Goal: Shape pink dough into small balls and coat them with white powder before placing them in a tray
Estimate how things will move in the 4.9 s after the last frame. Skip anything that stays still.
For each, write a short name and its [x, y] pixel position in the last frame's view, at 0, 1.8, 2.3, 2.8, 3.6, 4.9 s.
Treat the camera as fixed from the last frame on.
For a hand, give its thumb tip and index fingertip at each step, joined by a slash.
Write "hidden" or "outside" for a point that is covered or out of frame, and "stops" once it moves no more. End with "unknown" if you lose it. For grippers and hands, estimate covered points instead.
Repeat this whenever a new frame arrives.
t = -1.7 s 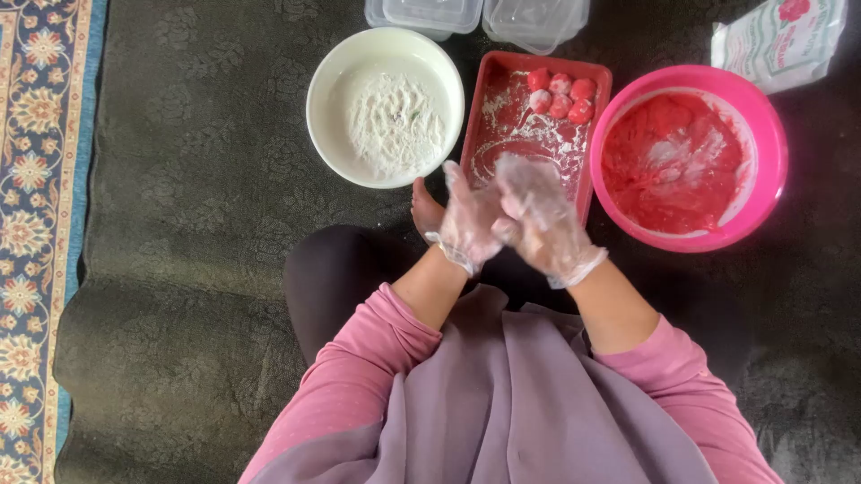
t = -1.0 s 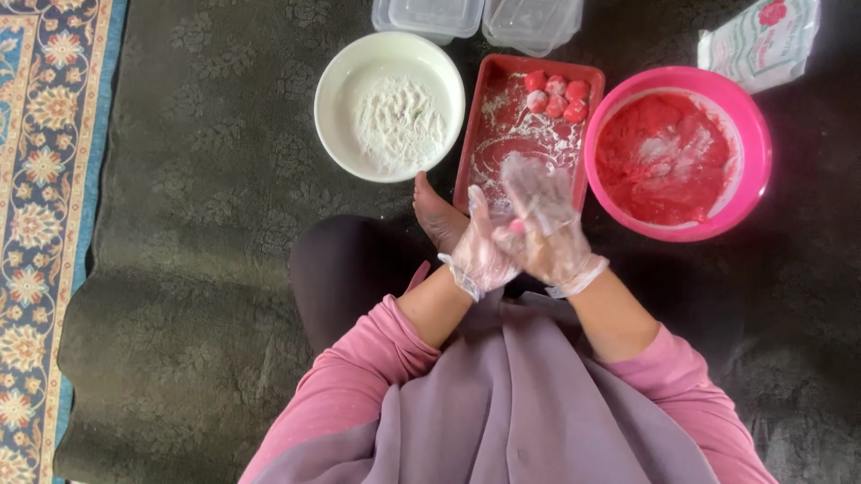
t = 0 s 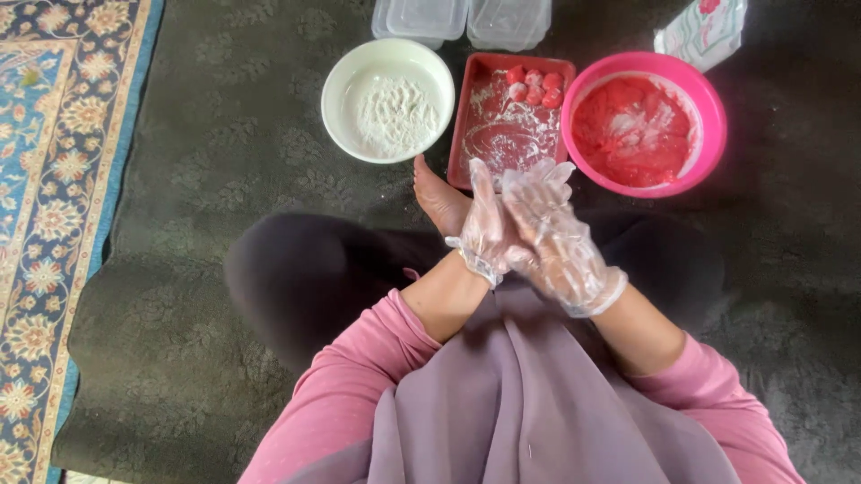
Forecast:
pink dough ball: hidden hidden hidden [494, 136] hidden [506, 149]
left hand: [483, 238]/[495, 171] [475, 120]/[541, 117] [460, 118]/[524, 105] [443, 128]/[510, 107] [435, 118]/[508, 103] [494, 133]/[511, 137]
right hand: [501, 253]/[504, 190] [482, 176]/[493, 136] [493, 157]/[489, 100] [556, 123]/[499, 79] [523, 150]/[499, 120] [495, 162]/[494, 134]

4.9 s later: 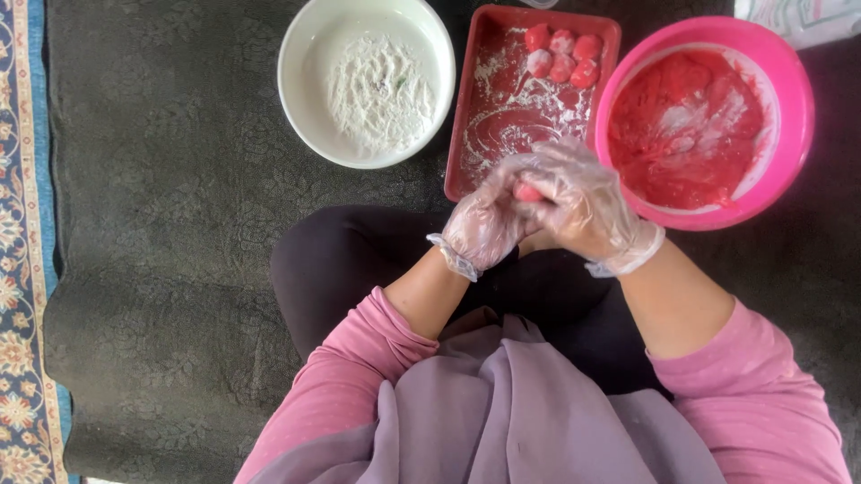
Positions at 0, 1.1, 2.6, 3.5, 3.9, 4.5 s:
pink dough ball: [529, 192] [545, 178] [539, 177] [545, 165] [523, 170] [530, 182]
left hand: [515, 171]/[537, 176] [508, 178]/[509, 174] [530, 182]/[519, 173] [532, 177]/[524, 159] [520, 175]/[515, 168] [520, 182]/[511, 182]
right hand: [513, 203]/[514, 171] [584, 179]/[585, 162] [551, 180]/[542, 162] [550, 163]/[554, 154] [536, 169]/[537, 152] [538, 187]/[531, 162]

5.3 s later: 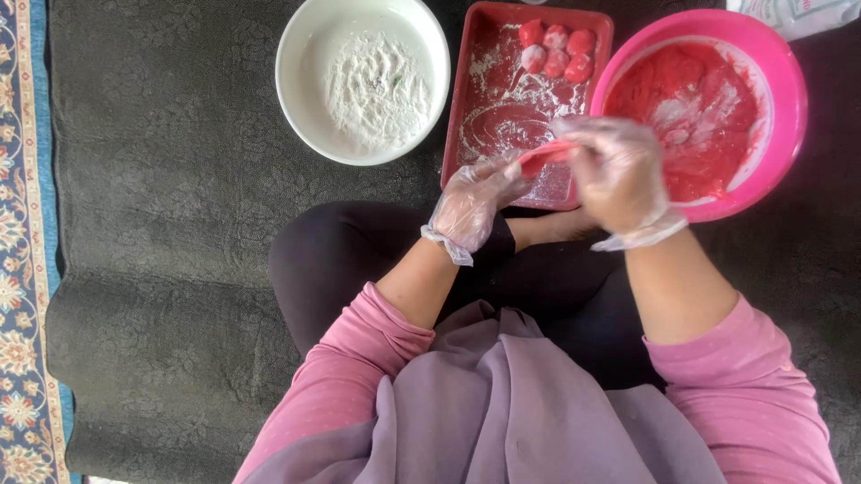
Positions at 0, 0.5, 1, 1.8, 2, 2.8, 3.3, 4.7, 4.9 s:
pink dough ball: [543, 155] [521, 172] [517, 177] [509, 185] hidden hidden hidden hidden [535, 194]
left hand: [523, 168]/[518, 165] [514, 162]/[526, 152] [443, 124]/[524, 133] [443, 140]/[516, 135] [458, 140]/[538, 137] [419, 149]/[514, 121] [430, 147]/[525, 129] [417, 146]/[519, 127] [455, 145]/[547, 149]
right hand: [560, 146]/[554, 139] [545, 161]/[531, 121] [468, 238]/[458, 163] [483, 207]/[480, 133] [585, 204]/[509, 135] [479, 276]/[464, 196] [470, 287]/[444, 199] [497, 249]/[477, 172] [509, 219]/[501, 133]

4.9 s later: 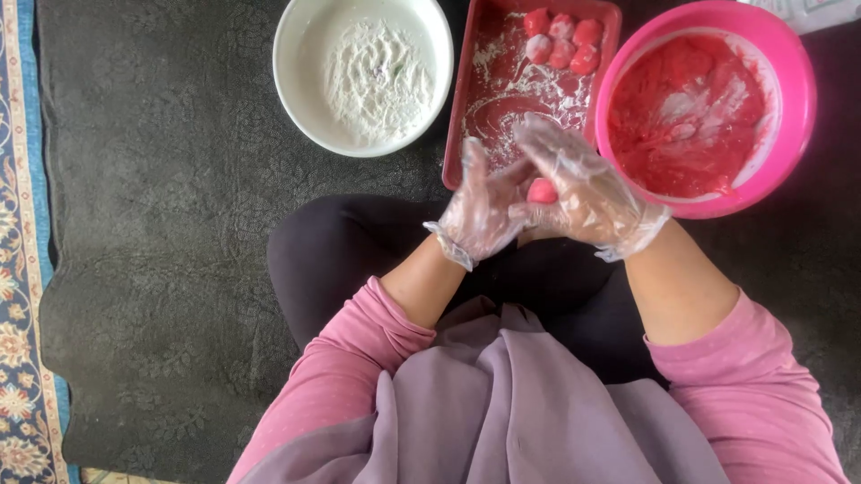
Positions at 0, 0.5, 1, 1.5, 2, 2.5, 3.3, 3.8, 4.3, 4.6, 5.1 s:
pink dough ball: [542, 192] [524, 192] [503, 191] [536, 130] [560, 87] [521, 36] [516, 19] [502, 20] stops
left hand: [460, 140]/[555, 146] [435, 133]/[523, 123] [460, 139]/[533, 157] [455, 130]/[524, 123] [526, 149]/[518, 145] [545, 198]/[536, 201] [544, 196]/[533, 201] [545, 197]/[532, 202] [544, 197]/[519, 208] stops
right hand: [515, 217]/[508, 128] [474, 247]/[471, 162] [610, 216]/[501, 146] [504, 194]/[483, 163] [552, 104]/[546, 82] [523, 34]/[510, 25] [520, 18]/[513, 15] [510, 18]/[516, 19] [510, 65]/[497, 27] [518, 29]/[502, 27] [647, 61]/[640, 61]

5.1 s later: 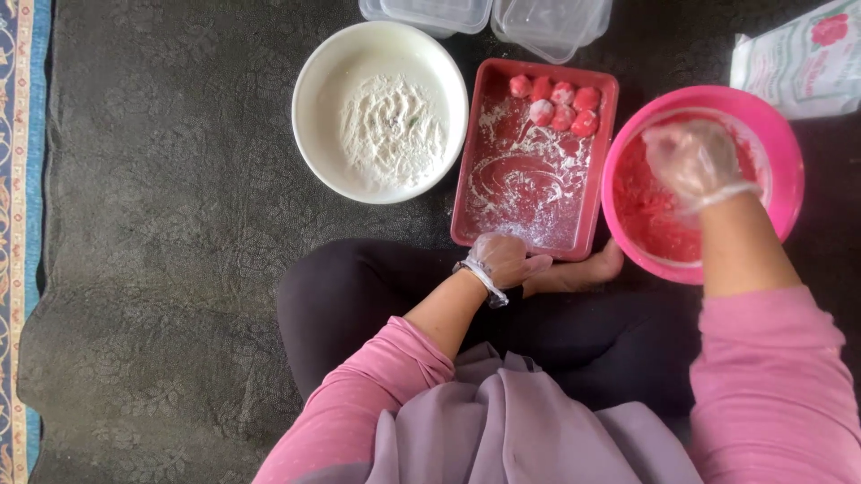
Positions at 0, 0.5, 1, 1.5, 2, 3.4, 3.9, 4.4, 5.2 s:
pink dough piece: hidden hidden hidden hidden hidden hidden [634, 207] [679, 188] [635, 199]
left hand: [552, 257]/[525, 258] [553, 259]/[535, 251] [552, 256]/[537, 242] [551, 254]/[536, 241] [550, 256]/[535, 244] [548, 258]/[534, 254] [547, 257]/[532, 243] [548, 256]/[533, 241] [548, 258]/[541, 241]
right hand: [650, 136]/[643, 135] [637, 200]/[640, 178] [635, 217]/[642, 217] [611, 209]/[612, 201] [642, 218]/[639, 208] [651, 211]/[630, 187] [643, 217]/[626, 215] [664, 203]/[661, 192] [632, 211]/[629, 205]

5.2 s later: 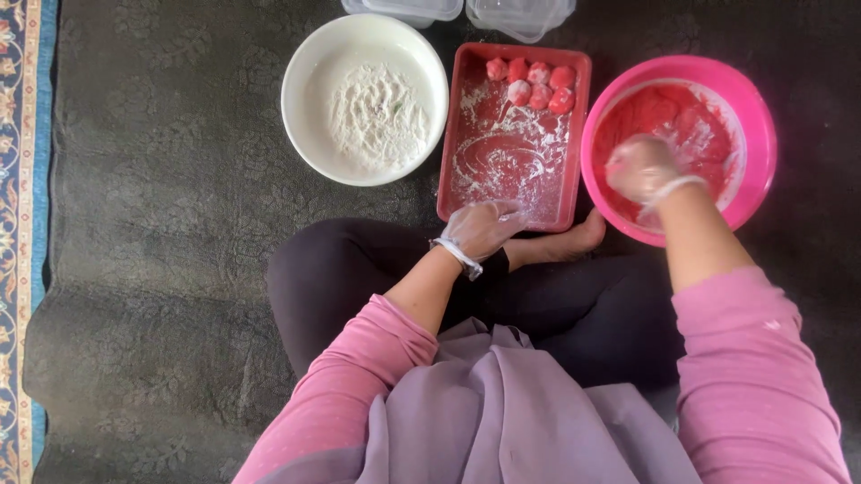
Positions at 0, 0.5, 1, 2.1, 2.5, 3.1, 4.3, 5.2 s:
pink dough piece: [613, 167] [668, 138] [497, 182] [514, 177] [495, 188] [488, 176] [380, 124] hidden
left hand: [527, 219]/[521, 206] [486, 208]/[508, 188] [500, 183]/[504, 164] [481, 174]/[483, 170] [492, 180]/[498, 171] [482, 163]/[481, 158] [381, 130]/[387, 129] [397, 108]/[397, 120]
right hand: [612, 179]/[608, 174] [661, 138]/[655, 135] [515, 201]/[496, 143] [562, 168]/[557, 153] [508, 193]/[486, 175] [493, 186]/[480, 152] [561, 147]/[560, 130] [554, 155]/[552, 137]

